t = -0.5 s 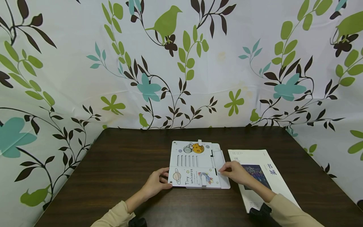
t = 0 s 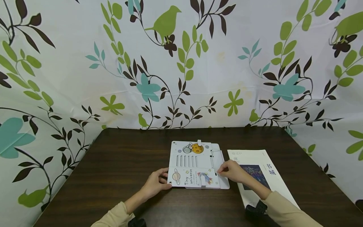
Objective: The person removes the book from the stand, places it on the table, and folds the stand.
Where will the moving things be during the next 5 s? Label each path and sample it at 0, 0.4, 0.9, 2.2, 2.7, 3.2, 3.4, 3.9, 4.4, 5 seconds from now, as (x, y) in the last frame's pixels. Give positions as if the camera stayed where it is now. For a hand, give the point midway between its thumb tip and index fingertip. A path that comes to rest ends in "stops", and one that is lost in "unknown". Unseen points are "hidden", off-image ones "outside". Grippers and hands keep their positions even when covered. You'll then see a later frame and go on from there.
right hand: (218, 176) (216, 173) (201, 183) (201, 184) (201, 168) (203, 148) (203, 147) (200, 144) stops

